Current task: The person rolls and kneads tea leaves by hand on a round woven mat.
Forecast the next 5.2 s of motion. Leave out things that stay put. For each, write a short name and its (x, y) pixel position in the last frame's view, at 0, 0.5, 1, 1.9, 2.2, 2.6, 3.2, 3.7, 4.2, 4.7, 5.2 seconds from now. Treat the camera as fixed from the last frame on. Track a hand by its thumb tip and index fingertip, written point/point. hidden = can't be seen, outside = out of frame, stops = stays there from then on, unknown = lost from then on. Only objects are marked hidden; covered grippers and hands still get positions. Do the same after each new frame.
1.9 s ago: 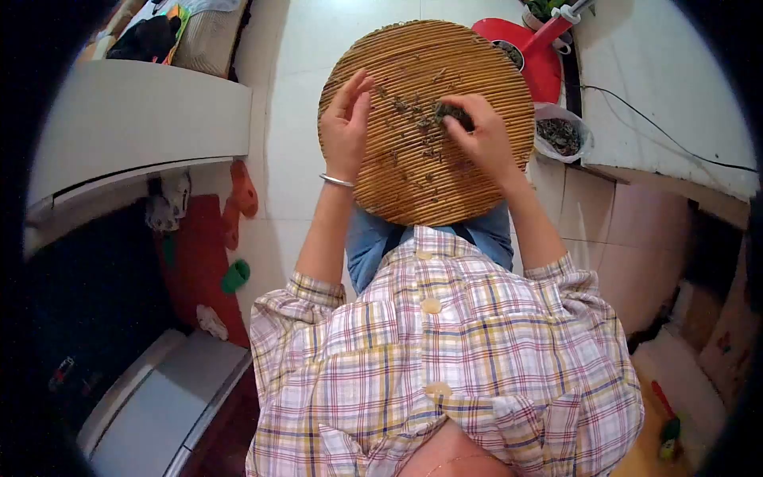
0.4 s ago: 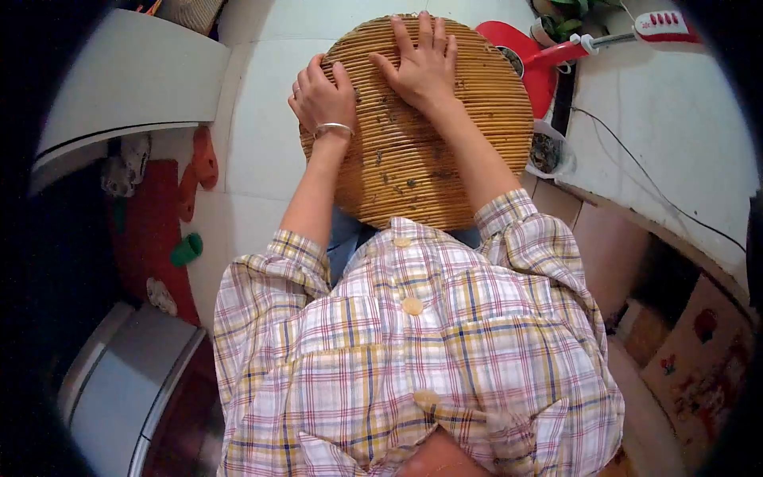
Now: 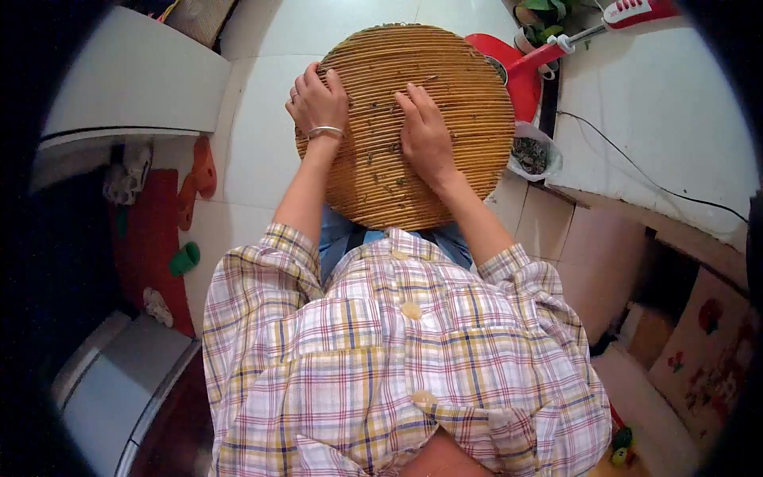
clump of green tea leaves: hidden (419, 161) (407, 112) (444, 134) (452, 126) (452, 126) (423, 119) (421, 105) (411, 144) hidden hidden
right hand: (404, 123)/(399, 94) (367, 92)/(386, 51) (380, 119)/(399, 80) (370, 108)/(385, 72) (356, 143)/(373, 95) (381, 154)/(368, 130) (413, 124)/(410, 109) (411, 88)/(411, 68) (400, 149)/(396, 128) (387, 94)/(373, 68) (362, 74)/(373, 41)

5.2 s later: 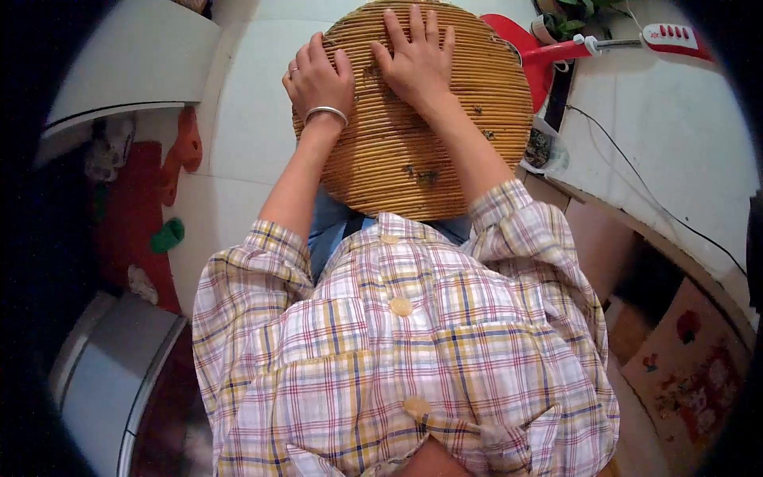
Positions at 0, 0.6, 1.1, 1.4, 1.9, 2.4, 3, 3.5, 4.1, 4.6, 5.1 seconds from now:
clump of green tea leaves: hidden hidden (445, 130) (420, 128) hidden hidden hidden hidden (419, 68) (434, 115) (435, 94)
left hand: (341, 50)/(318, 32) (377, 59)/(319, 33) (382, 61)/(319, 32) (380, 60)/(318, 32) (345, 44)/(318, 33) (348, 46)/(319, 33) stops
right hand: (375, 48)/(393, 12) (391, 59)/(409, 24) (441, 107)/(470, 77) (397, 124)/(397, 94) (365, 93)/(360, 71) (413, 78)/(421, 50) (376, 149)/(362, 124) (415, 111)/(422, 81) (400, 72)/(425, 38) (407, 106)/(434, 71) (419, 89)/(442, 54)

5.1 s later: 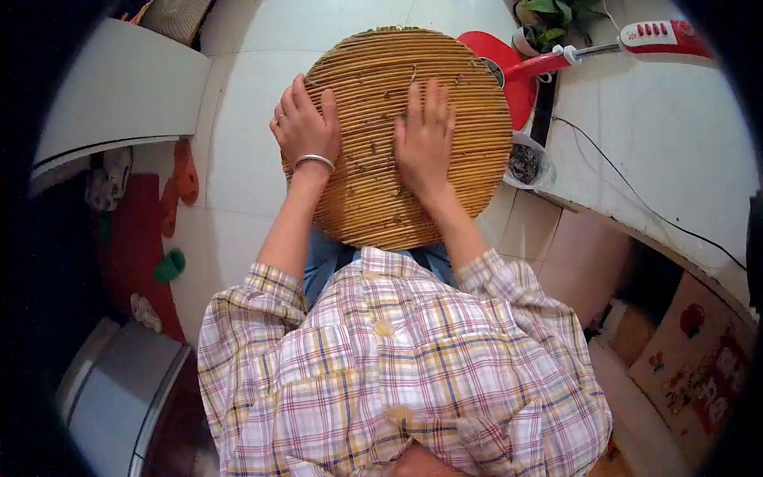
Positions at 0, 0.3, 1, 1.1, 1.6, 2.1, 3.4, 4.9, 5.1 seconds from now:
clump of green tea leaves: (417, 129) (427, 91) (418, 115) (417, 119) (410, 137) hidden (438, 173) (409, 150) (402, 138)
right hand: (401, 126)/(421, 90) (422, 84)/(428, 59) (371, 124)/(383, 89) (379, 153)/(389, 118) (395, 140)/(401, 106) (370, 134)/(361, 126) (429, 164)/(424, 148) (382, 157)/(405, 117) (375, 140)/(396, 100)

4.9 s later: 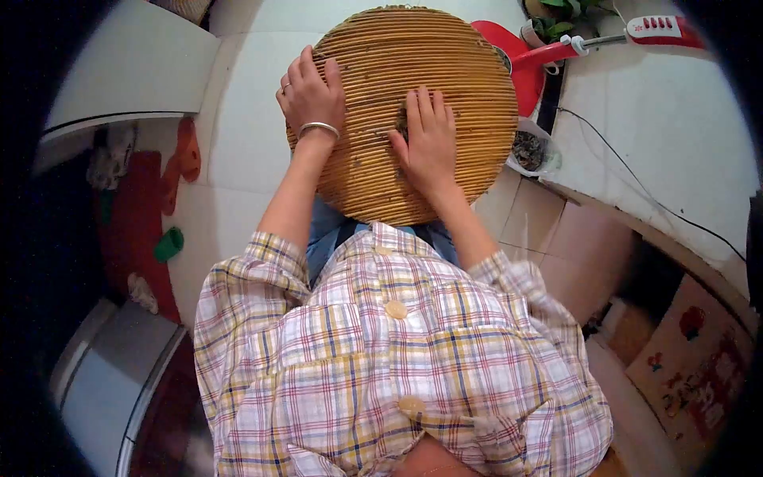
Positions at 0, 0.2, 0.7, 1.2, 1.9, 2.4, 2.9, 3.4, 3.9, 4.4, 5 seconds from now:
clump of green tea leaves: (415, 122) (408, 109) (412, 109) (389, 91) hidden hidden hidden hidden (414, 100) (414, 99) (397, 101)
right hand: (388, 128)/(412, 89) (381, 111)/(403, 73) (390, 108)/(413, 70) (356, 75)/(374, 34) (355, 83)/(370, 39) (361, 75)/(391, 33) (363, 75)/(398, 31) (359, 68)/(389, 26) (356, 61)/(389, 20) (340, 77)/(355, 34) (352, 94)/(380, 49)

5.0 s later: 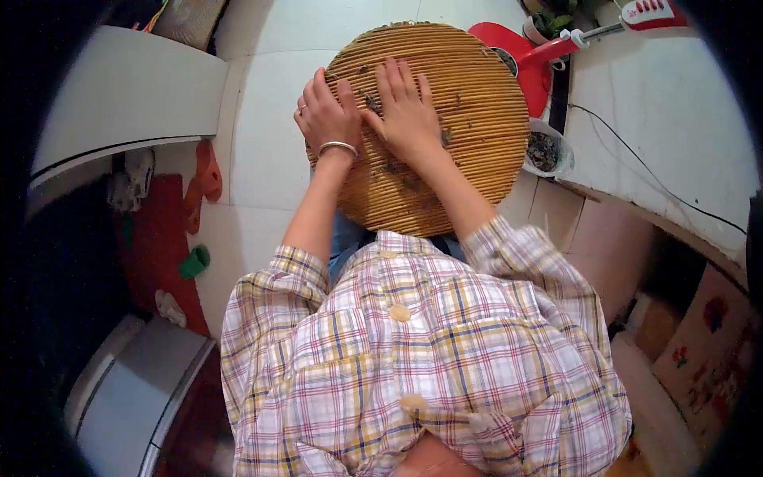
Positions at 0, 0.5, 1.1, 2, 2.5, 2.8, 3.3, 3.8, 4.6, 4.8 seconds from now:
clump of green tea leaves: (405, 119) hidden hidden (426, 100) (424, 108) (422, 113) (417, 106) (419, 114) stops
right hand: (362, 114)/(384, 68) (372, 103)/(404, 57) (377, 141)/(386, 98) (369, 100)/(404, 54) (381, 96)/(422, 54) (369, 114)/(401, 66) (365, 116)/(394, 67) (461, 90)/(467, 62) (372, 168)/(363, 144) (411, 117)/(422, 87)

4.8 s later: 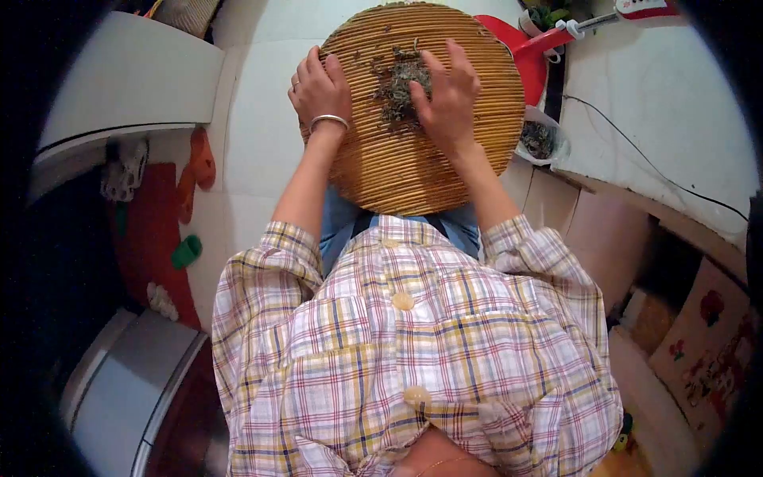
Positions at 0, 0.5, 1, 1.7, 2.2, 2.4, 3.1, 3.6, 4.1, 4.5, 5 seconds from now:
clump of green tea leaves: (411, 91) (391, 82) (445, 91) (408, 92) (407, 93) (403, 65) (408, 86) (412, 102) (406, 96) (432, 91) (440, 91)
left hand: (332, 57)/(316, 49) (336, 58)/(315, 49) (337, 58)/(317, 48) (332, 57)/(316, 47) (337, 56)/(316, 47) (337, 56)/(315, 48) (337, 58)/(317, 48) (333, 57)/(317, 47) (309, 59)/(317, 48) (321, 60)/(314, 48) (329, 58)/(317, 47)
right hand: (405, 91)/(417, 61) (377, 81)/(379, 59) (433, 90)/(438, 71) (393, 89)/(403, 59) (385, 95)/(407, 59) (376, 72)/(401, 37) (368, 112)/(377, 73) (386, 102)/(405, 65) (334, 103)/(331, 65) (376, 59)/(395, 25) (437, 115)/(477, 80)

